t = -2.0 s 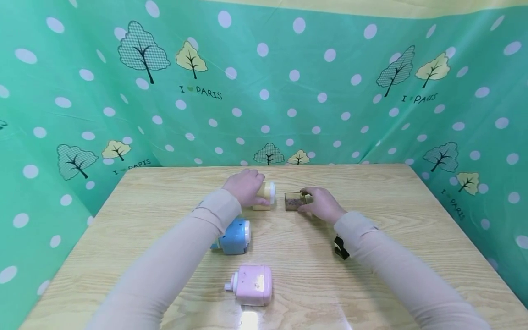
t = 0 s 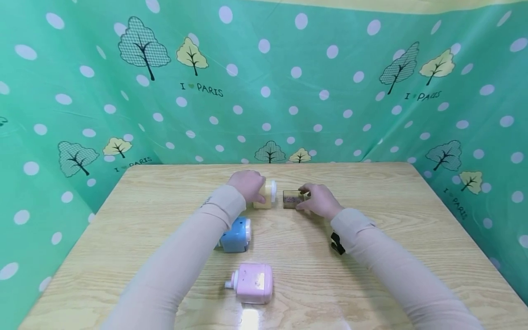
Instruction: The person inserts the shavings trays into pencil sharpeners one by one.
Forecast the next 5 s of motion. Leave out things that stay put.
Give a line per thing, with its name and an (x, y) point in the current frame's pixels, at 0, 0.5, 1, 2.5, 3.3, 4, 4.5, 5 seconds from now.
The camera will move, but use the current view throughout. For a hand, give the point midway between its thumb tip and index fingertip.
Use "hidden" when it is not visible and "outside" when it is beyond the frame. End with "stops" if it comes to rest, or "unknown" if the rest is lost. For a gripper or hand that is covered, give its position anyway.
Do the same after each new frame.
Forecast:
transparent brown shavings tray: (295, 199) (292, 199) (290, 199) (282, 199) stops
right hand: (295, 199) (293, 198) (291, 199) (283, 199) stops

